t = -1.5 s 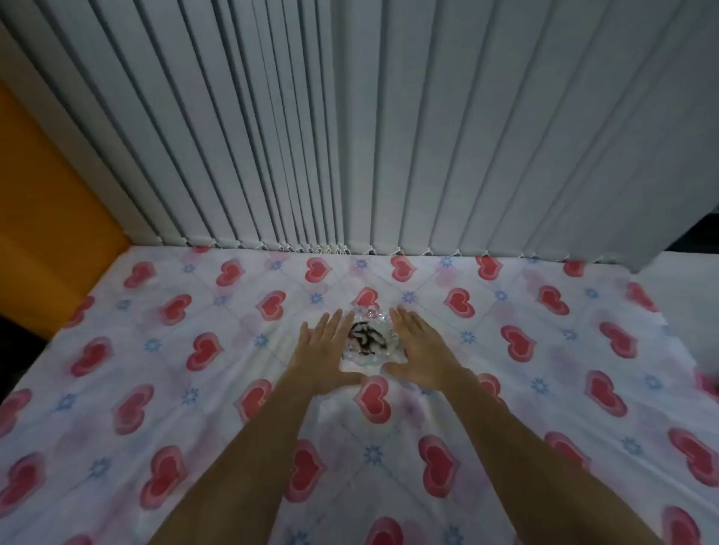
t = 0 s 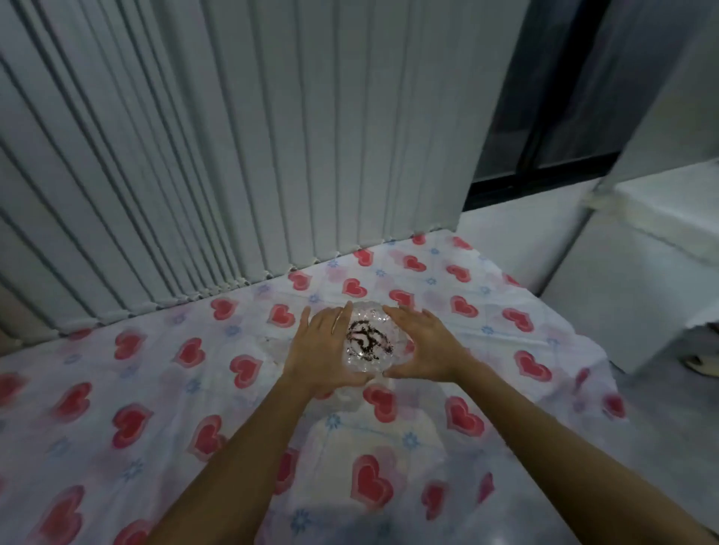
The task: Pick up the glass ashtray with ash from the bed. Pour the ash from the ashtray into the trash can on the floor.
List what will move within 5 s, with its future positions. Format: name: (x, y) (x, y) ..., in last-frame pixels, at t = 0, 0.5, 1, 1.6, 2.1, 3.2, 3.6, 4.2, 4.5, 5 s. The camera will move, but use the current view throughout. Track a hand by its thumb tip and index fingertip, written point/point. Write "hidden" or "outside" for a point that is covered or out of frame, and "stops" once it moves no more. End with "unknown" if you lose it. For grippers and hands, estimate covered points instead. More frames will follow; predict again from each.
clear glass ashtray: (372, 338) (600, 480) outside outside outside outside outside outside outside outside
left hand: (376, 376)/(346, 308) (579, 531)/(564, 419) outside outside outside outside/(659, 538) outside/(661, 540) outside/(663, 541) outside outside
right hand: (382, 373)/(386, 305) (594, 531)/(632, 445) outside outside outside outside outside outside outside outside

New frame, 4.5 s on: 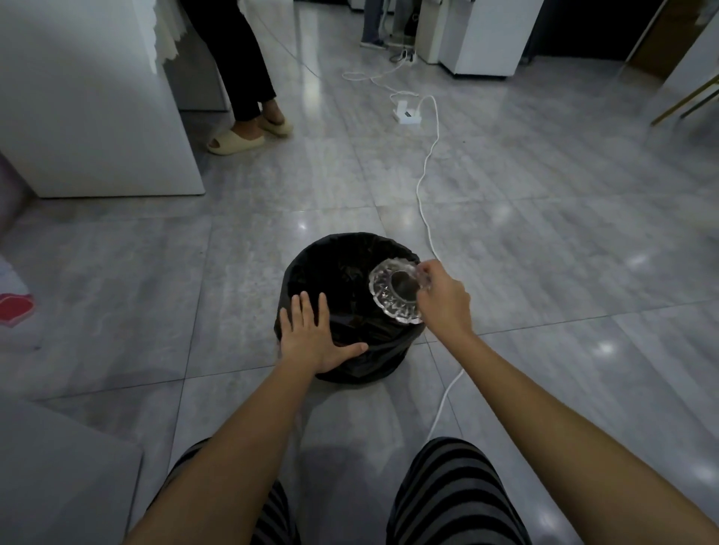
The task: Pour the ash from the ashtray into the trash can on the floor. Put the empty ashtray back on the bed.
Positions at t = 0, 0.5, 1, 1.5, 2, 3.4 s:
clear glass ashtray: (400, 290) (392, 304) (364, 309) (248, 87) hidden hidden
left hand: (368, 344)/(320, 289) (397, 341)/(362, 272) (378, 347)/(330, 285) (265, 215)/(155, 114) unknown
right hand: (428, 294)/(417, 274) (400, 292)/(404, 280) (374, 354)/(374, 260) (258, 125)/outside unknown

